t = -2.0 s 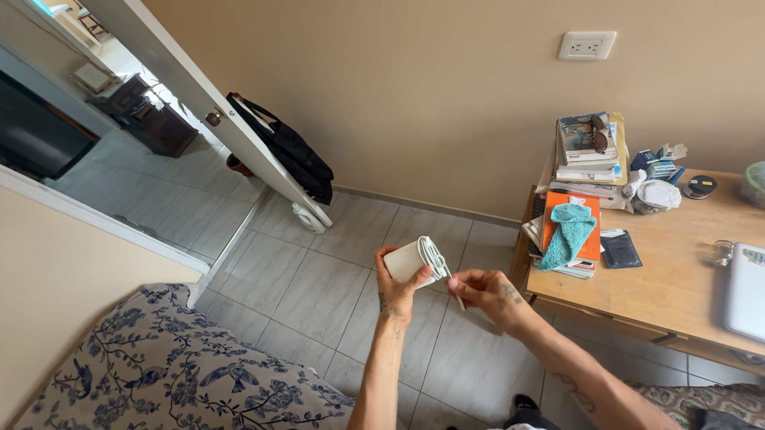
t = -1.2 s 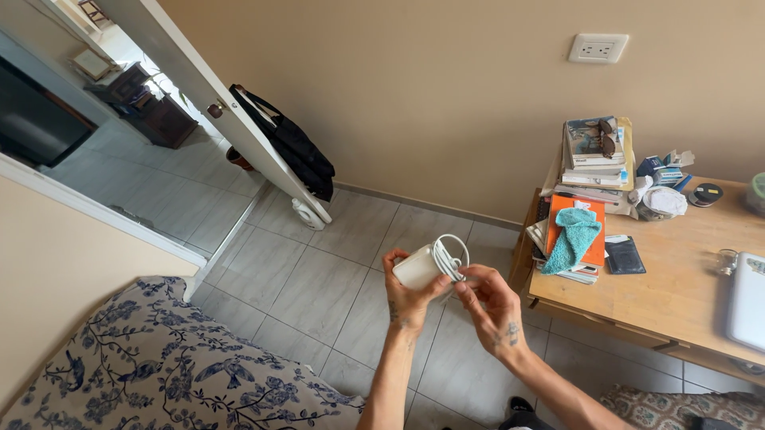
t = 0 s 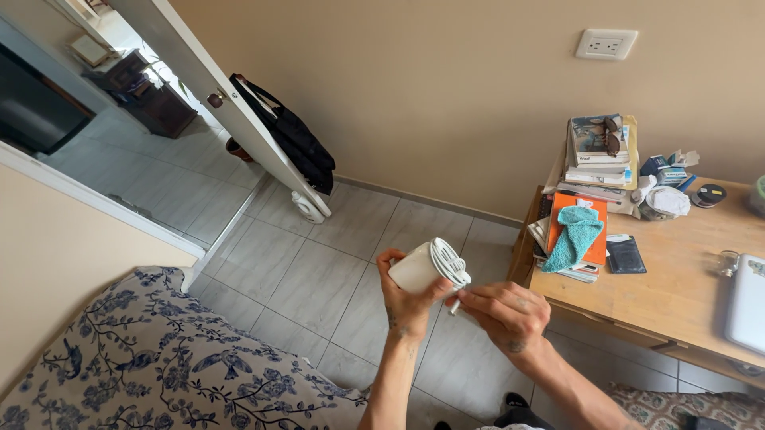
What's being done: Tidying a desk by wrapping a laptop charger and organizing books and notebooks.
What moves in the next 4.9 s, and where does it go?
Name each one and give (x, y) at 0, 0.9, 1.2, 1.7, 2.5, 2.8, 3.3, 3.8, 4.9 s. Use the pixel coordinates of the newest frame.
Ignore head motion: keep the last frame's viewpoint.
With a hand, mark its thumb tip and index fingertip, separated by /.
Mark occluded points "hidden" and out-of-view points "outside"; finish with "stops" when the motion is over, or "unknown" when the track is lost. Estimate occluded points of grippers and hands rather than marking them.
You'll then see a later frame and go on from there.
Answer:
white laptop charger with cable: (426, 269) (439, 284) (440, 285) (443, 290) (456, 282) (450, 268) (460, 267) (457, 271) (453, 269)
left hand: (445, 279)/(405, 254) (467, 301)/(414, 267) (468, 304)/(417, 267) (470, 313)/(422, 271) (476, 299)/(435, 264) (474, 288)/(435, 251) (457, 250)/(446, 245) (451, 255)/(445, 252) (447, 254)/(450, 249)
right hand: (461, 303)/(464, 293) (486, 307)/(498, 304) (484, 304)/(495, 306) (473, 316)/(490, 300) (480, 308)/(498, 293) (483, 298)/(497, 285) (516, 253)/(489, 241) (505, 272)/(481, 290) (483, 273)/(478, 273)

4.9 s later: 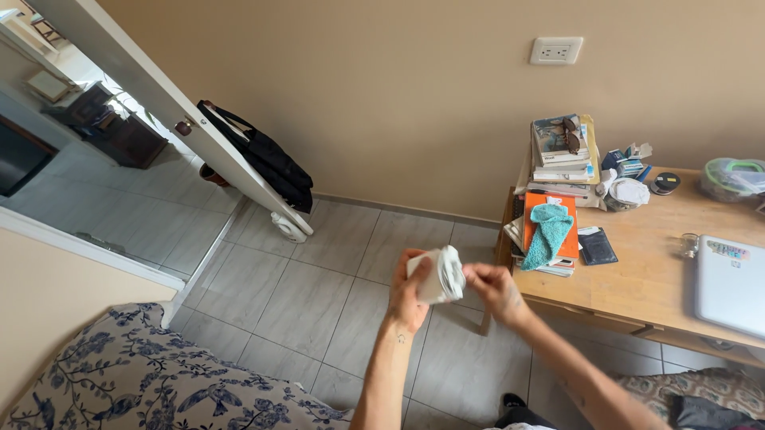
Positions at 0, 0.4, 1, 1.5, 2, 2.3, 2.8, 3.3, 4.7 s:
white laptop charger with cable: (436, 276) (419, 271) (443, 289) (425, 271) (435, 277) (434, 279) (436, 287) (438, 291) (439, 294)
left hand: (428, 262)/(432, 257) (434, 261)/(408, 255) (454, 301)/(436, 270) (425, 272)/(411, 258) (421, 269)/(426, 260) (437, 288)/(422, 260) (453, 298)/(420, 265) (454, 300)/(422, 269) (461, 308)/(424, 273)
right hand: (466, 278)/(461, 278) (474, 298)/(467, 289) (453, 261)/(450, 264) (464, 314)/(455, 290) (460, 308)/(460, 294) (458, 316)/(467, 308) (468, 317)/(477, 311) (474, 317)/(481, 316) (471, 322)/(476, 299)

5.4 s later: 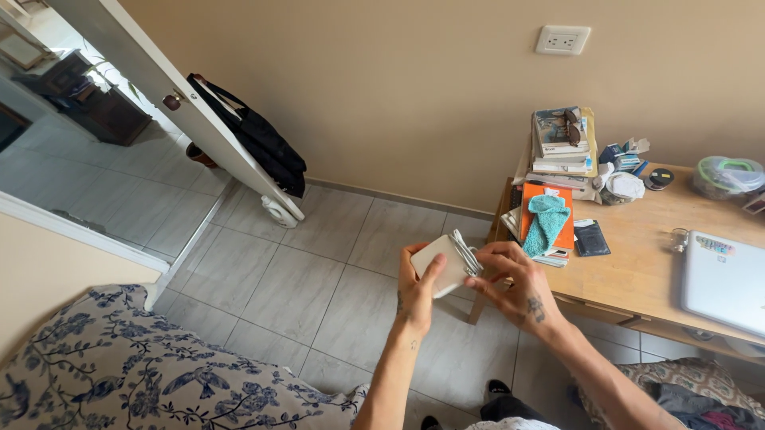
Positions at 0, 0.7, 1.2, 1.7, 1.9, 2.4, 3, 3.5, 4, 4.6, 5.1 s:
white laptop charger with cable: (443, 264) (450, 266) (455, 262) (454, 258) (454, 260) (449, 271) (456, 280) (463, 289) (456, 284) stops
left hand: (443, 257)/(428, 245) (450, 273)/(441, 248) (461, 276)/(440, 244) (447, 254)/(440, 243) (445, 256)/(442, 245) (459, 267)/(433, 251) (467, 274)/(456, 255) (490, 317)/(463, 267) (481, 304)/(456, 261) (478, 314)/(458, 268) (474, 309)/(456, 265)
right hand: (469, 285)/(476, 260) (471, 294)/(482, 271) (475, 287)/(489, 268) (473, 282)/(484, 249) (477, 281)/(490, 250) (491, 290)/(488, 282) (515, 297)/(512, 293) (492, 319)/(506, 302) (498, 311)/(498, 305) (479, 324)/(489, 303) (474, 320)/(489, 305)

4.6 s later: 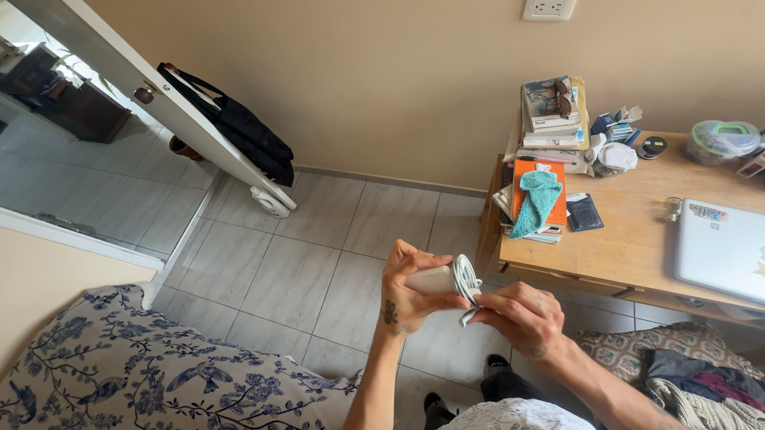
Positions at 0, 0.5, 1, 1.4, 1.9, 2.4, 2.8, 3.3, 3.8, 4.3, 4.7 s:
white laptop charger with cable: (445, 281) (441, 278) (442, 281) (435, 266) (430, 266) (450, 291) (428, 285) (440, 288) (444, 287) (442, 299) (433, 292)
left hand: (468, 307)/(446, 261) (465, 302)/(445, 257) (460, 303)/(450, 263) (446, 280)/(436, 251) (436, 271)/(427, 245) (439, 288)/(453, 264) (407, 276)/(427, 259) (418, 279)/(437, 260) (423, 276)/(437, 256) (426, 294)/(446, 270) (429, 284)/(436, 264)
right hand: (470, 317)/(479, 295) (466, 311)/(480, 296) (463, 315)/(473, 301) (460, 300)/(478, 285) (493, 288)/(494, 284) (453, 256)/(437, 242) (486, 304)/(479, 289) (494, 319)/(474, 294) (500, 318)/(495, 319) (496, 252)/(492, 248) (544, 260)/(551, 254)

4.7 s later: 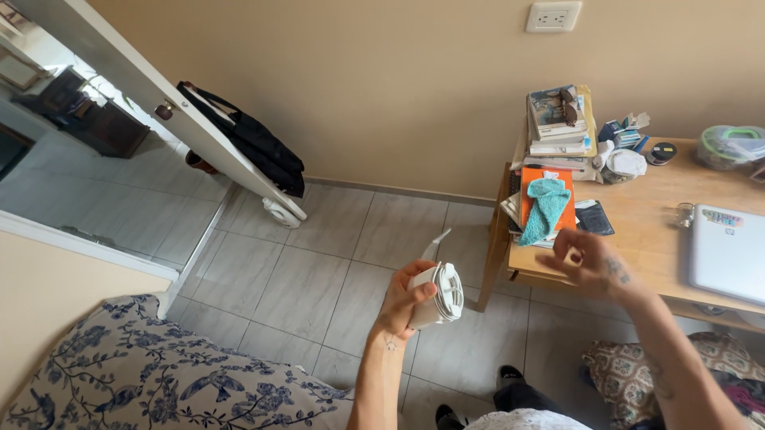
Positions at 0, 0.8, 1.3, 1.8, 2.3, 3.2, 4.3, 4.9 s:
white laptop charger with cable: (436, 295) (430, 274) (452, 313) (427, 286) (435, 296) (439, 289) (445, 285) (442, 283)
left hand: (432, 287)/(440, 267) (447, 269)/(431, 251) (464, 318)/(457, 293) (407, 271)/(420, 260) (421, 276)/(435, 266) (423, 265)/(438, 260) (428, 263)/(447, 258) (431, 272)/(437, 260)
right hand: (549, 262)/(556, 256) (488, 315)/(481, 307) (467, 276)/(465, 266) (478, 325)/(467, 306) (460, 270)/(455, 222) (472, 320)/(467, 301) (461, 316)/(465, 312) (465, 311)/(475, 299)

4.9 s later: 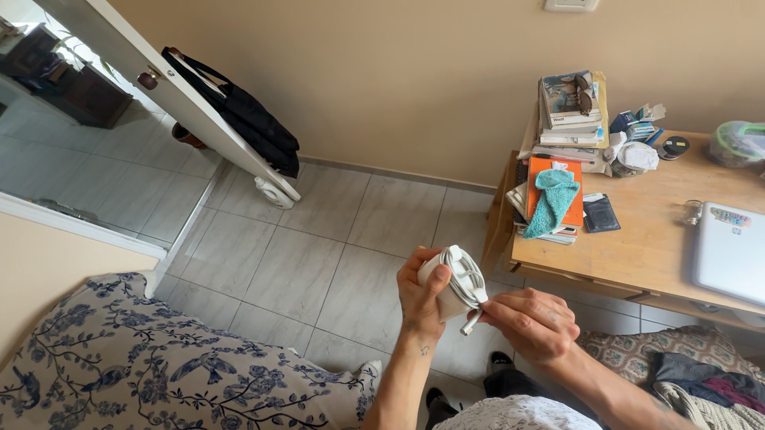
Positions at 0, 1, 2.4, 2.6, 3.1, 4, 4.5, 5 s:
white laptop charger with cable: (453, 282) (453, 280) (461, 281) (460, 281) (462, 285) (466, 294) (460, 288) (466, 291)
left hand: (442, 270)/(447, 257) (451, 269)/(448, 255) (442, 262)/(455, 247) (442, 264)/(453, 248) (453, 274)/(458, 255) (456, 287)/(462, 265) (441, 286)/(455, 253) (455, 278)/(461, 263)
right hand: (477, 312)/(489, 300) (484, 299)/(492, 292) (481, 301)/(491, 288) (484, 304)/(490, 288) (489, 310)/(500, 297) (491, 323)/(504, 311) (480, 325)/(484, 289) (481, 326)/(499, 309)

